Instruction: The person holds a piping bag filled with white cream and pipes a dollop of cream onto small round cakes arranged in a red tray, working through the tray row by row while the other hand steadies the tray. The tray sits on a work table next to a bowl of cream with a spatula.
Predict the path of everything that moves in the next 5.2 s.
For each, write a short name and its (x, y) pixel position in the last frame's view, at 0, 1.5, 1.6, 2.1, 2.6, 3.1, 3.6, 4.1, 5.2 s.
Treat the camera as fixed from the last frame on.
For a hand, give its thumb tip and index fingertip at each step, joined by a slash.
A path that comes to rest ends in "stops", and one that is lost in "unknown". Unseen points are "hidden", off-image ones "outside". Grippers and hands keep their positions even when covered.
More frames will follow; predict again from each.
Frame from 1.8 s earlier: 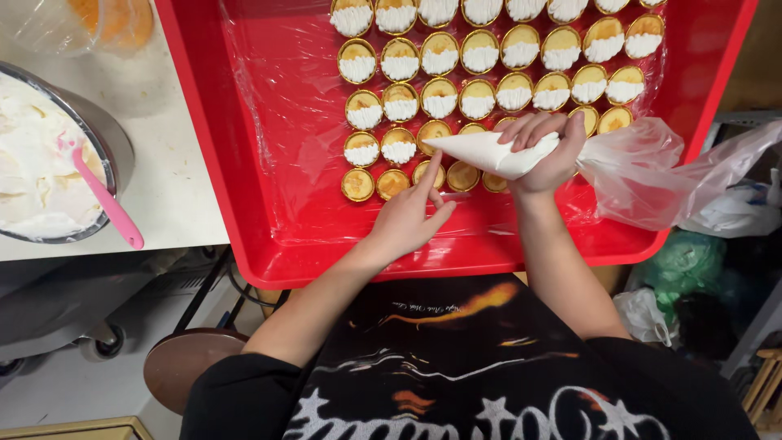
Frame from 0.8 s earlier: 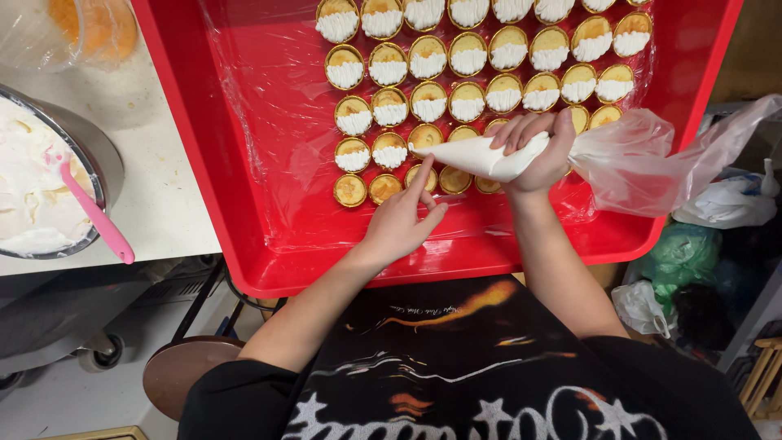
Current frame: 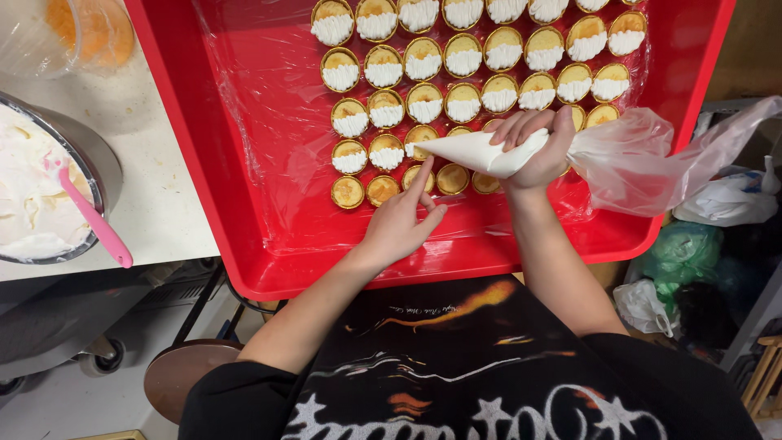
clear piping bag of white cream: (528, 153) (536, 153) (539, 155) (535, 154) (536, 150) (539, 149) (539, 149) (538, 146) (549, 158)
right hand: (574, 108)/(530, 138) (585, 99)/(543, 135) (585, 98)/(542, 137) (583, 97)/(539, 136) (583, 93)/(540, 132) (588, 95)/(543, 132) (589, 94)/(543, 132) (590, 93)/(542, 129) (600, 104)/(553, 139)

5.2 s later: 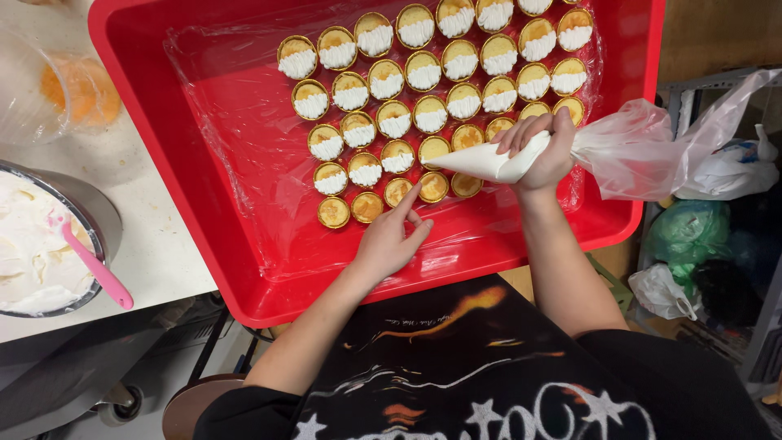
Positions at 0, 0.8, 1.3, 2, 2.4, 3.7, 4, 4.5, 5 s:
clear piping bag of white cream: (533, 156) (533, 154) (532, 152) (532, 152) (533, 149) (531, 138) (534, 136) (532, 140) (542, 140)
left hand: (429, 226)/(418, 181) (428, 226)/(419, 187) (426, 224)/(419, 189) (424, 224)/(416, 191) (421, 221)/(414, 188) (417, 218)/(410, 187) stops
right hand: (574, 99)/(534, 138) (575, 96)/(534, 135) (573, 94)/(534, 133) (574, 93)/(535, 131) (572, 87)/(534, 127) (574, 74)/(535, 115) (577, 75)/(536, 114) (573, 82)/(534, 117) (590, 82)/(546, 120)

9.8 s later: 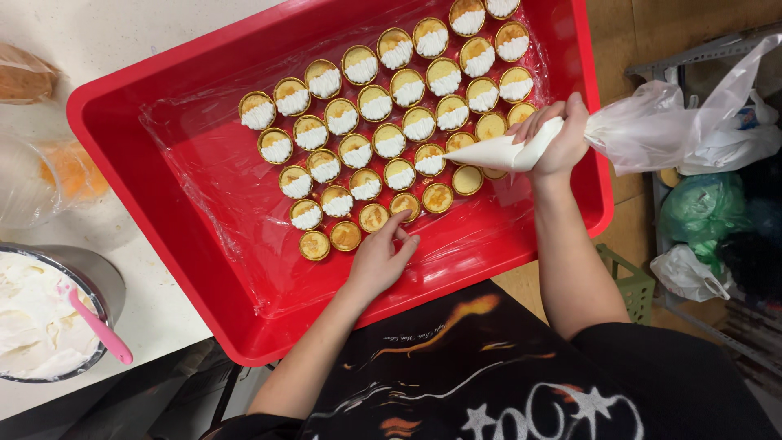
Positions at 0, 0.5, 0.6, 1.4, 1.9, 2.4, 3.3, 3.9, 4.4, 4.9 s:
clear piping bag of white cream: (546, 142) (548, 144) (547, 146) (537, 154) (516, 130) (566, 92) (552, 154) stops
left hand: (416, 241)/(408, 212) (416, 242)/(409, 214) (416, 242)/(408, 214) (478, 170)/(484, 155) (460, 107)/(469, 97) (495, 125)/(517, 130) (500, 245)/(471, 184) (501, 244)/(474, 188) (500, 249)/(478, 198) (497, 254)/(486, 221)
right hand: (585, 84)/(550, 124) (587, 83)/(553, 125) (585, 84)/(551, 125) (573, 108)/(539, 134) (546, 93)/(499, 65) (618, 28)/(570, 77) (594, 111)/(552, 147) (592, 115)/(556, 154) stops

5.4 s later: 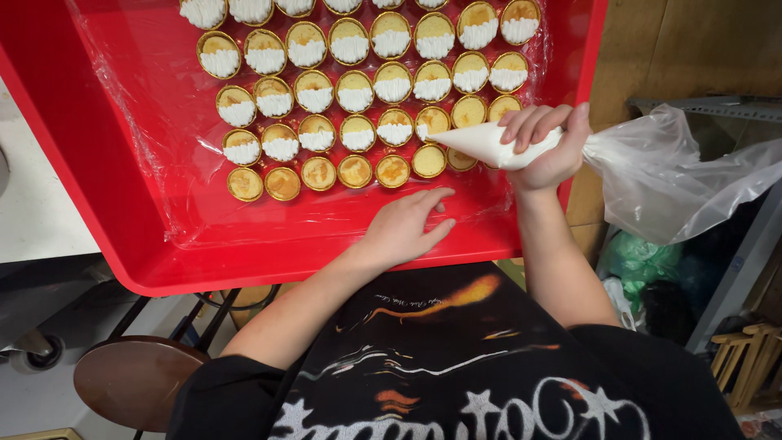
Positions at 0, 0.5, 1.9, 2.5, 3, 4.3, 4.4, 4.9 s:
clear piping bag of white cream: (540, 144) (540, 145) (546, 140) (551, 135) (560, 134) (561, 130) stops
right hand: (588, 107)/(545, 138) (589, 106)/(547, 136) (597, 100)/(552, 131) (604, 98)/(558, 127) (615, 98)/(569, 126) (616, 86)/(568, 121) stops

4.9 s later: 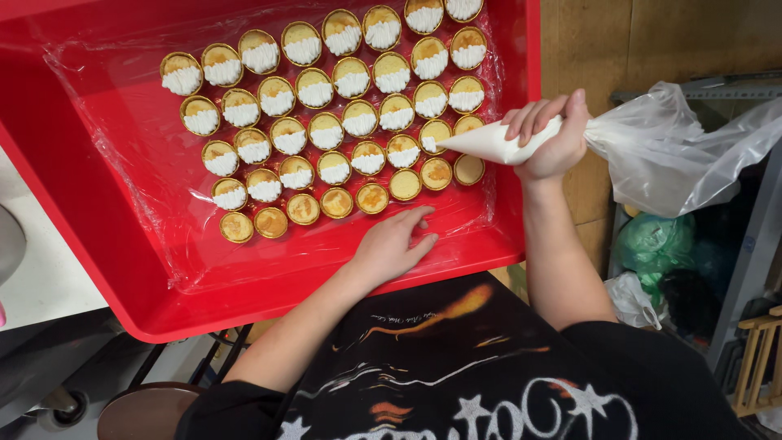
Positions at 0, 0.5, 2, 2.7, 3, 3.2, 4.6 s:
right hand: (587, 90)/(547, 128) (590, 89)/(550, 126) (590, 90)/(549, 126) (597, 103)/(552, 139) (585, 103)/(544, 140) (585, 104)/(544, 142) (576, 102)/(537, 139)

